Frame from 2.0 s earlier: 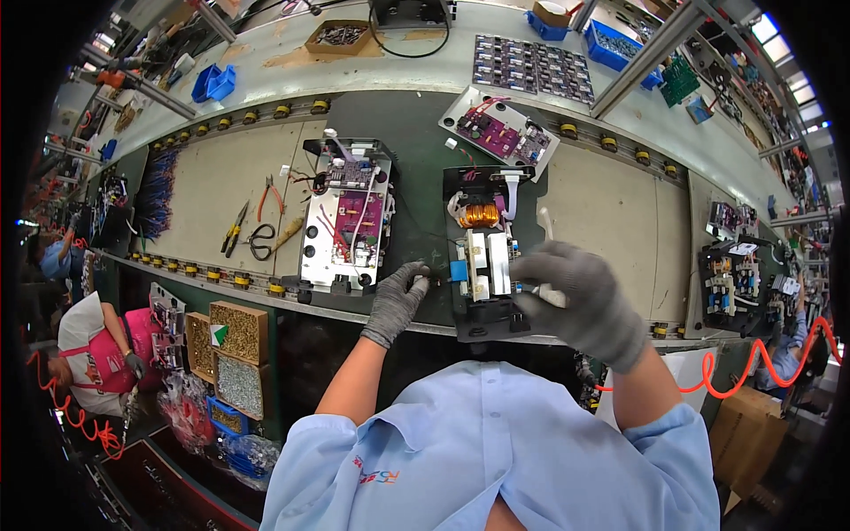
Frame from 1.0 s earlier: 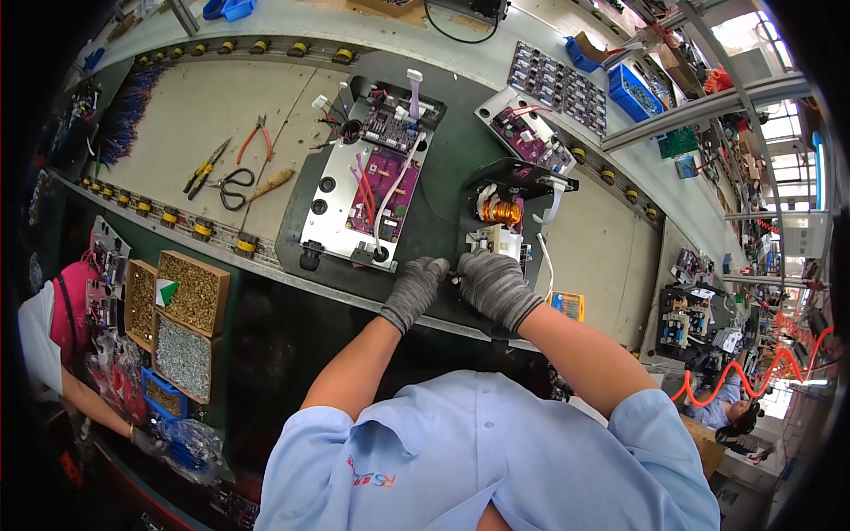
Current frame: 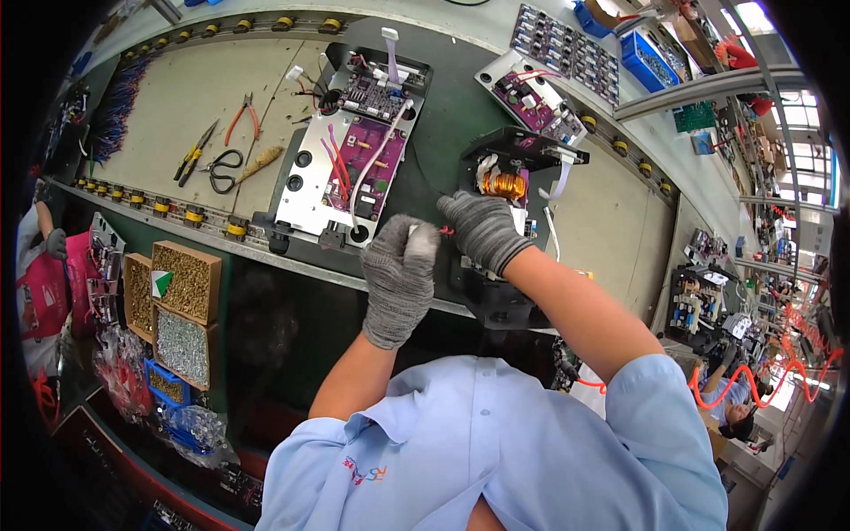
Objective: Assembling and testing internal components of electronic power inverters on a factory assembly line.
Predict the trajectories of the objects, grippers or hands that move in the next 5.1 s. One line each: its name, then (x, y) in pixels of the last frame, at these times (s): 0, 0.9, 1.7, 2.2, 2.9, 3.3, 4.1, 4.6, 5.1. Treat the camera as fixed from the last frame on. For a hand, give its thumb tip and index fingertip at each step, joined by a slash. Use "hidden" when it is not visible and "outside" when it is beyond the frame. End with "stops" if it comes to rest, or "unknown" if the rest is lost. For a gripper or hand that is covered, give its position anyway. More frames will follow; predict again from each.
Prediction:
metal plate with purple circuit board: (531, 100) (531, 100) (515, 109) (535, 108) (533, 111) (528, 125) (549, 158) (562, 214) (547, 228)
white sleeved cable with connector: (552, 234) (552, 234) (552, 234) (599, 275) (610, 273) (637, 289) hidden hidden hidden
left hand: (424, 227)/(429, 244) (390, 207)/(396, 222) (483, 103)/(482, 112) (520, 128)/(507, 134) (562, 94)/(556, 82) (538, 114)/(533, 105) (498, 117)/(492, 124) (492, 157)/(485, 166) (458, 170)/(454, 186)
right hand: (461, 227)/(452, 211) (503, 328)/(508, 318) (532, 293)/(526, 293) (562, 298)/(554, 289) (574, 300)/(558, 292) (598, 304)/(585, 291) (581, 276)/(566, 250) (602, 295)/(586, 283) (589, 318)/(557, 290)

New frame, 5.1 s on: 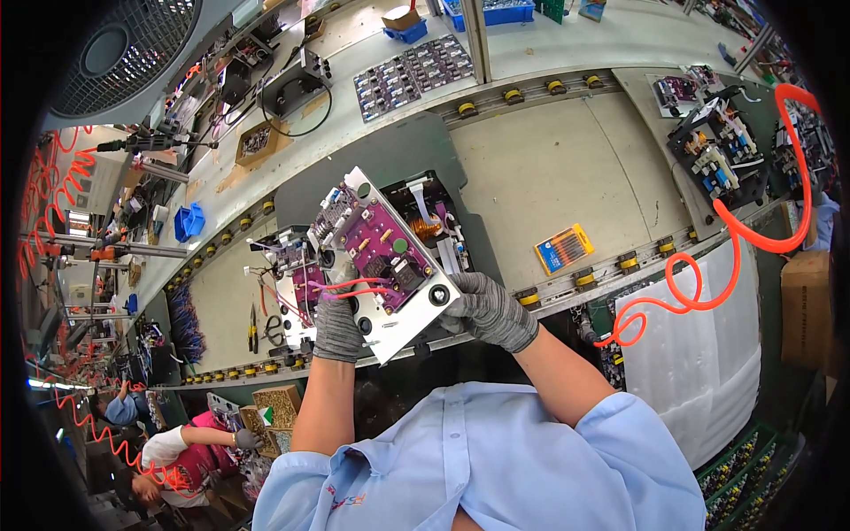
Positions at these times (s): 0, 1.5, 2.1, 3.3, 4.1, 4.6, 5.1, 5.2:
metal plate with purple circuit board: (381, 264) (412, 233) (429, 251) (457, 260) (461, 258) (455, 260) (457, 268) (463, 269)
white sleeved cable with connector: hidden (505, 254) (502, 240) hidden hidden (499, 282) stops
left hand: (340, 262)/(356, 269) (386, 279)/(386, 270) (399, 289)/(402, 284) (424, 173)/(424, 158) (398, 270)/(401, 263) (427, 189)/(433, 176) (438, 173)/(436, 174) (447, 179)/(445, 180)
right hand: (453, 305)/(427, 298) (496, 239)/(497, 245) (486, 221)/(489, 222) (485, 207)/(484, 215) (482, 219)/(478, 214) (480, 202)/(475, 214) (465, 218)/(472, 233) (472, 215)/(478, 233)

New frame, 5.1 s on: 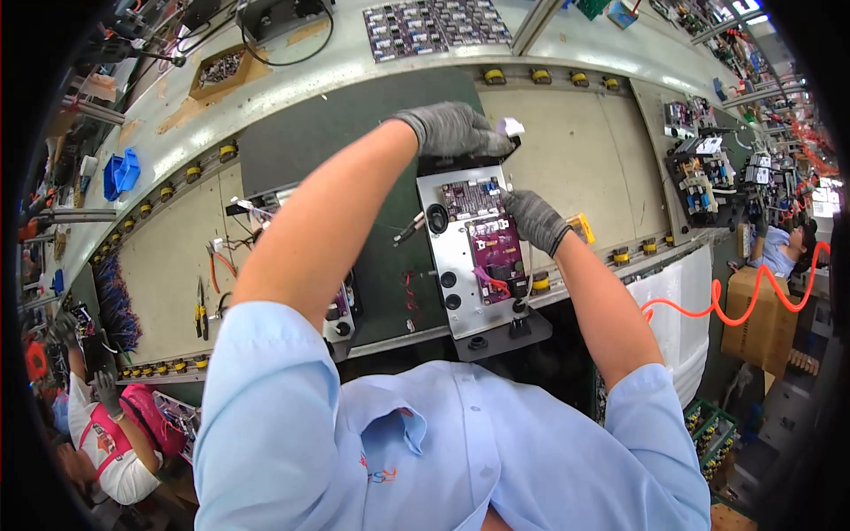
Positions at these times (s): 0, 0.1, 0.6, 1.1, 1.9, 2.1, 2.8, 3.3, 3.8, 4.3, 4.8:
metal plate with purple circuit board: (477, 250) (479, 250) (481, 248) (475, 258) (477, 236) (480, 233) (480, 238) (468, 233) (471, 230) (478, 256) (478, 256)
thin red and black wire: (409, 297) (409, 297) (409, 297) (407, 291) (412, 235) (416, 229) hidden hidden hidden hidden hidden
left hand: (510, 151)/(485, 147) (516, 160)/(493, 156) (502, 168)/(488, 147) (409, 324)/(393, 312) (387, 204)/(400, 199) (407, 205)/(423, 200) (422, 196)/(437, 202) (435, 205)/(417, 206) (379, 189)/(380, 199) (376, 210)/(388, 206) (396, 217)/(402, 220)
right hand: (496, 198)/(495, 214) (498, 194)/(498, 213) (498, 186)/(493, 200) (491, 348)/(469, 323) (498, 327)/(489, 313) (497, 330)/(488, 315) (495, 335)/(489, 317) (493, 319)/(488, 312) (496, 318)/(491, 313) (331, 190)/(322, 164) (312, 191)/(303, 182)

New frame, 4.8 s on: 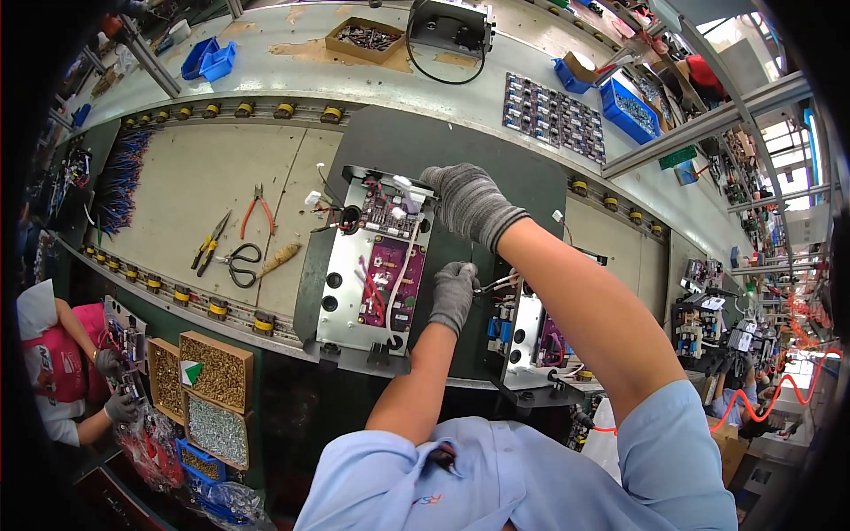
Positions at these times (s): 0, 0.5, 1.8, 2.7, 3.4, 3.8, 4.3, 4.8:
pneumatic screwdriver with orange hose: hidden hidden hidden hidden (500, 432) (410, 445) (478, 498) (507, 506)
left hand: (469, 263)/(471, 268) (492, 282)/(490, 277) (516, 269)/(494, 263) (445, 361)/(443, 358) (235, 359)/(235, 352) (203, 357)/(205, 351) (208, 354)/(206, 358) (240, 378)/(246, 384)
right hand: (436, 201)/(430, 188) (555, 342)/(555, 315) (553, 415)/(557, 404) (564, 397)/(580, 379) (509, 456)/(519, 430) (425, 476)/(431, 449) (474, 530)/(469, 504) outside/(493, 513)

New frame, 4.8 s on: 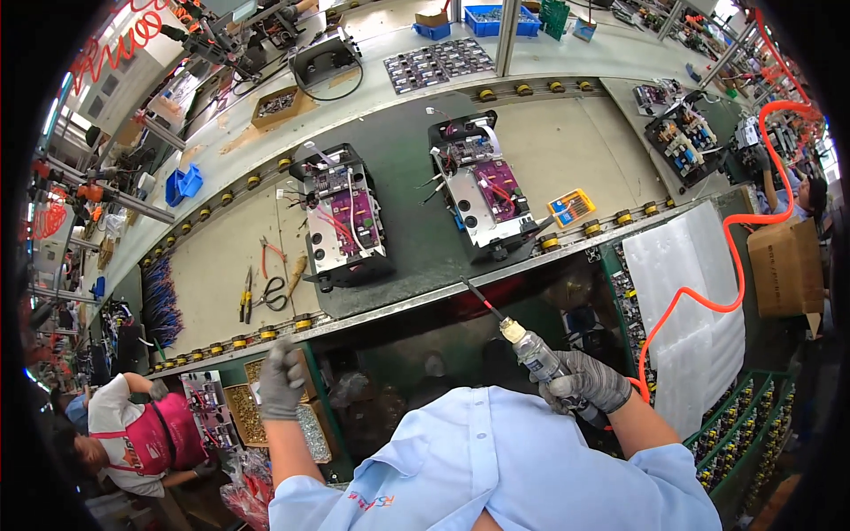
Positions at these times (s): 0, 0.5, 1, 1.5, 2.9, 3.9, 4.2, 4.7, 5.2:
pneumatic screwdriver with orange hose: (538, 358) (542, 346) (553, 329) (576, 336) (562, 312) (532, 366) (510, 367) (497, 368) (505, 367)
left hand: (278, 343)/(285, 348) (453, 237)/(463, 251) (484, 222)/(492, 240) (525, 231)/(521, 249) (533, 198)/(514, 194) (434, 276)/(445, 278) (434, 269)/(444, 278) (441, 266)/(448, 283) (452, 267)/(457, 281)
right hand: (556, 390)/(538, 380) (552, 379)/(542, 373) (561, 358)/(556, 351) (596, 348)/(565, 364) (573, 304)/(552, 328) (545, 376)/(529, 384) (523, 382)/(506, 386) (502, 387)/(498, 390) (511, 386)/(505, 389)

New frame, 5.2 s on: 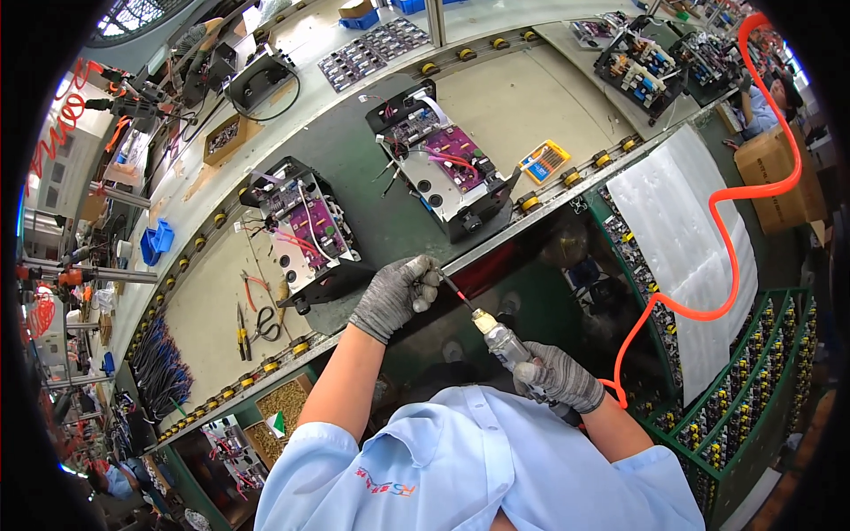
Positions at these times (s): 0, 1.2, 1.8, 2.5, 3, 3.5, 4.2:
pneumatic screwdriver with orange hose: (507, 349) (499, 312) (500, 314) (494, 337) (361, 345) (336, 341) (408, 353)
left hand: (424, 256)/(435, 268) (425, 195)/(426, 224) (439, 199)/(424, 227) (359, 269)/(373, 264) (267, 259)/(285, 260) (267, 256)/(280, 267) (358, 214)/(347, 216)
right hand: (517, 370)/(513, 372) (500, 326)/(499, 335) (496, 326)/(499, 330) (510, 343)/(490, 360) (363, 369)/(381, 370) (332, 365)/(355, 368) (404, 372)/(412, 374)

